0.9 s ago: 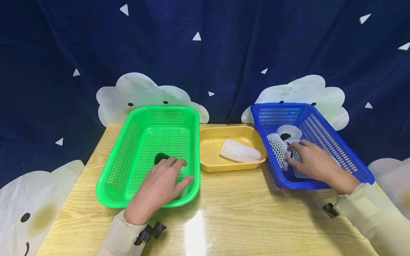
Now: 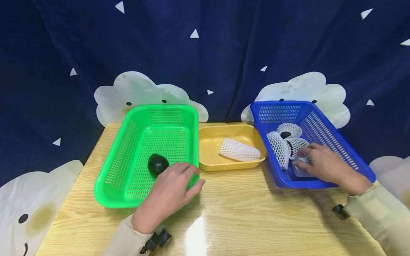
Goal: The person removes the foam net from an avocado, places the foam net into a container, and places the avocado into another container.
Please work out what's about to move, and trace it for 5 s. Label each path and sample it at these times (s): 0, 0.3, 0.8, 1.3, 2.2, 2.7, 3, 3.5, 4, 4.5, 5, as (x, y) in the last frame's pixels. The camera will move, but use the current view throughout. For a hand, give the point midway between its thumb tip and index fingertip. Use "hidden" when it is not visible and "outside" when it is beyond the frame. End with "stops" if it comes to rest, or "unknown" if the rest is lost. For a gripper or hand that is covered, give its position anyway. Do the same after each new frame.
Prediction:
white foam net sleeve: (305, 168) (305, 168) (305, 168) (306, 166) (304, 164) (304, 163) (304, 163) (304, 161) (301, 155) (290, 152) (275, 161)
dark avocado: (307, 168) (307, 168) (307, 168) (310, 165) (308, 164) (308, 163) (308, 162) (310, 160) (308, 155) (298, 153) (282, 160)
left hand: (203, 178) (205, 178) (209, 182) (210, 184) (218, 194) (226, 207) (228, 213) (229, 216) stops
right hand: (297, 160) (302, 163) (307, 168) (307, 168) (306, 167) (305, 166) (304, 165) (304, 161) (299, 156) (289, 154) (273, 161)

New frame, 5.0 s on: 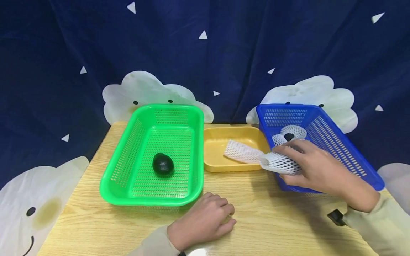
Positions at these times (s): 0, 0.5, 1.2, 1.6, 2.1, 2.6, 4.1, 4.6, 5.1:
white foam net sleeve: (281, 163) (268, 172) (250, 191) (242, 197) (242, 200) (239, 200) (250, 201) stops
dark avocado: (288, 163) (274, 171) (257, 191) (248, 196) (248, 200) (245, 200) (249, 204) stops
left hand: (233, 218) (234, 215) (232, 216) (232, 217) (233, 217) (235, 216) (243, 216) (243, 214) (237, 211)
right hand: (278, 164) (268, 171) (250, 191) (240, 196) (241, 199) (239, 201) (247, 179) (247, 183) (250, 191)

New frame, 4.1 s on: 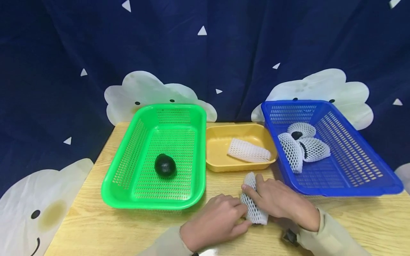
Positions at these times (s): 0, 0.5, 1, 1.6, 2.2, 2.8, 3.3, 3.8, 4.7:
white foam net sleeve: (254, 203) (254, 204) (253, 204) (253, 208) (253, 208) (255, 213) (253, 210) (253, 209) (252, 205)
left hand: (247, 220) (247, 218) (240, 214) (236, 212) (233, 208) (234, 210) (233, 210) (235, 213) (239, 205)
right hand: (251, 181) (252, 185) (254, 193) (253, 188) (254, 197) (257, 211) (255, 211) (253, 211) (249, 210)

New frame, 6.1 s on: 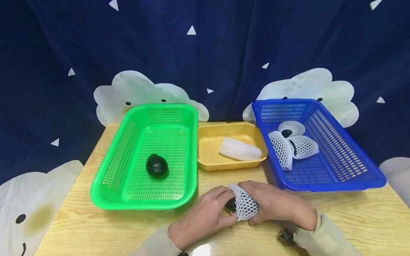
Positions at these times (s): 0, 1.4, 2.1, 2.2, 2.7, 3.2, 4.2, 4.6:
dark avocado: (239, 203) (236, 204) (234, 205) (234, 205) (233, 205) (233, 205) (232, 205) (229, 203)

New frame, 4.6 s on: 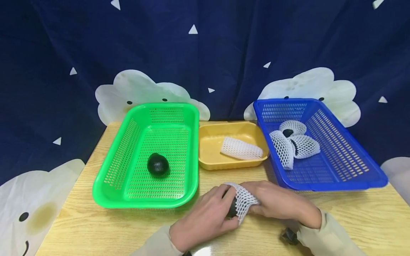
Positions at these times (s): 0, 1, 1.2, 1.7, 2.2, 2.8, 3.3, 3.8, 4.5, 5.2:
white foam net sleeve: (244, 200) (246, 195) (246, 194) (241, 196) (241, 189) (240, 186) (244, 180) (245, 167) (238, 152) (234, 148)
dark avocado: (230, 203) (227, 201) (226, 199) (206, 184) (195, 178) (185, 172) (179, 173) (176, 174) (177, 176) (178, 178)
left hand: (238, 205) (238, 203) (237, 201) (218, 183) (207, 176) (196, 169) (189, 169) (188, 172) (188, 176) (188, 178)
right hand: (241, 201) (242, 195) (244, 194) (244, 193) (244, 186) (245, 184) (247, 179) (250, 165) (245, 153) (241, 148)

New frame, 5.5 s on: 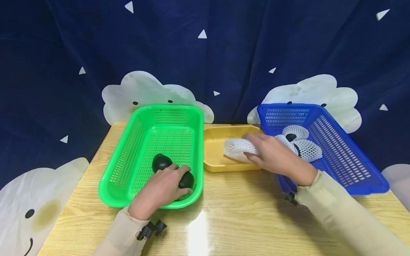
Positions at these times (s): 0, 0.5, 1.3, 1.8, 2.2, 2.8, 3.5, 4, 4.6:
white foam net sleeve: (240, 147) (240, 145) (239, 146) (238, 157) stops
left hand: (193, 181) (192, 183) (192, 181) (192, 178) (190, 175) (192, 174) (197, 177) (200, 179) (209, 186)
right hand: (245, 146) (244, 143) (243, 145) (244, 147) (246, 146) (254, 146) (273, 146) (284, 145) (285, 148)

